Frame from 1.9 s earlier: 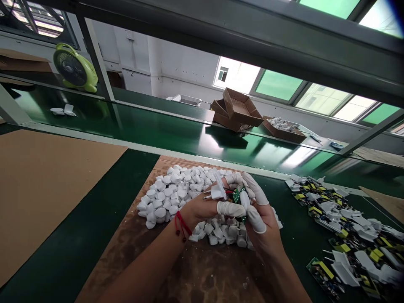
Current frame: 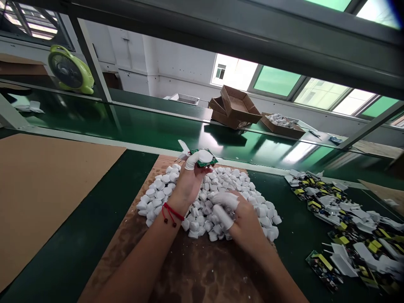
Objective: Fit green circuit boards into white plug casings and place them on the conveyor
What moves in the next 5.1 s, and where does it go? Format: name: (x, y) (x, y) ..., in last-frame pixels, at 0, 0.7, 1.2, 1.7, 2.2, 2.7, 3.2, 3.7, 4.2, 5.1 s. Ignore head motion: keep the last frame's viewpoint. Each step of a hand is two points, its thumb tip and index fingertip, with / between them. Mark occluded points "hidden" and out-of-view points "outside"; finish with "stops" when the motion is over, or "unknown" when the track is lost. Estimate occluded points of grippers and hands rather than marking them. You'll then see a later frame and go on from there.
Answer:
green circuit board with white plug: (201, 157) (221, 170) (220, 170) (221, 170) (219, 170) (221, 171) stops
left hand: (205, 153)/(208, 151) (232, 173)/(227, 169) (231, 171)/(227, 164) (232, 173)/(229, 164) (231, 171)/(227, 160) (233, 174)/(229, 163) (234, 176)/(230, 166) (233, 174)/(228, 171) (235, 177)/(230, 166) (234, 175)/(231, 169)
right hand: (217, 207)/(209, 201) (223, 229)/(216, 236) (224, 231)/(217, 235) (223, 232)/(215, 235) (220, 226)/(219, 236) (222, 228)/(219, 238) (226, 229)/(219, 237) (212, 223)/(209, 232) (208, 229)/(207, 231) (225, 223)/(223, 229)

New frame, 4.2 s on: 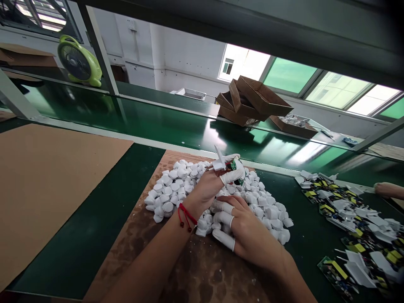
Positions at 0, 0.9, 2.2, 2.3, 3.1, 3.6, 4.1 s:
green circuit board with white plug: (232, 168) (234, 169) (249, 198) (252, 204) (263, 208) (262, 202) (259, 197)
left hand: (249, 176)/(242, 163) (247, 174)/(242, 167) (257, 222)/(262, 189) (255, 229)/(267, 188) (257, 237)/(267, 173) (257, 223)/(264, 172) (261, 214)/(267, 176)
right hand: (217, 227)/(215, 229) (236, 223)/(235, 229) (274, 182)/(278, 174) (275, 181)/(276, 174) (276, 206)/(276, 200) (266, 209)/(272, 210) (272, 205)/(266, 199)

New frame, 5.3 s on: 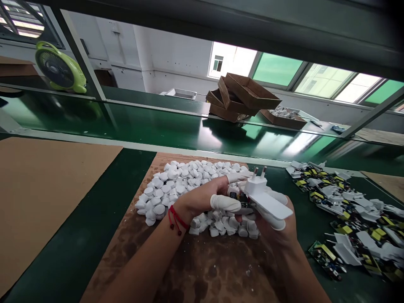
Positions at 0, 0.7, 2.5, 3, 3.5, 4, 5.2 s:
green circuit board with white plug: (249, 198) (242, 197) (245, 204) (246, 196) (226, 161) (187, 143) (133, 134)
left hand: (246, 214)/(259, 177) (245, 212)/(257, 181) (239, 232)/(252, 167) (244, 214)/(248, 166) (226, 170)/(221, 156) (183, 140)/(190, 141) (223, 192)/(228, 195)
right hand: (259, 208)/(259, 197) (255, 203)/(257, 196) (254, 202)/(242, 200) (257, 183)/(253, 192) (265, 174)/(249, 171) (262, 176)/(245, 180) (229, 194)/(227, 196)

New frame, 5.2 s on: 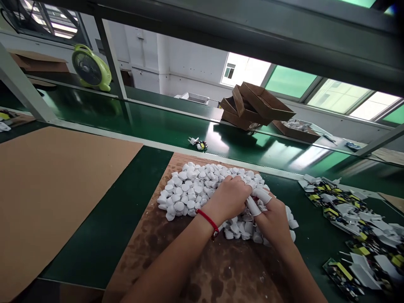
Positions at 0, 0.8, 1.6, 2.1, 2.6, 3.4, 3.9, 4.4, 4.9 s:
green circuit board with white plug: hidden hidden hidden (257, 177) (247, 181) (252, 187) (252, 187) (245, 171) (250, 176)
left hand: (240, 196)/(244, 199) (240, 200)/(241, 204) (255, 210)/(252, 211) (247, 169)/(269, 179) (242, 171)/(252, 175) (249, 179)/(257, 183) (252, 175)/(256, 180) (241, 168)/(249, 169) (258, 175)/(255, 174)

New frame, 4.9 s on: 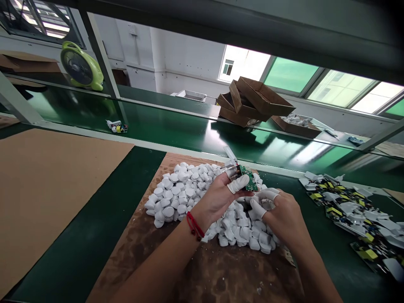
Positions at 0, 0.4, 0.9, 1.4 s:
left hand: (253, 177)/(251, 175) (267, 195)/(257, 181) (266, 200)/(261, 186) (273, 211)/(264, 189)

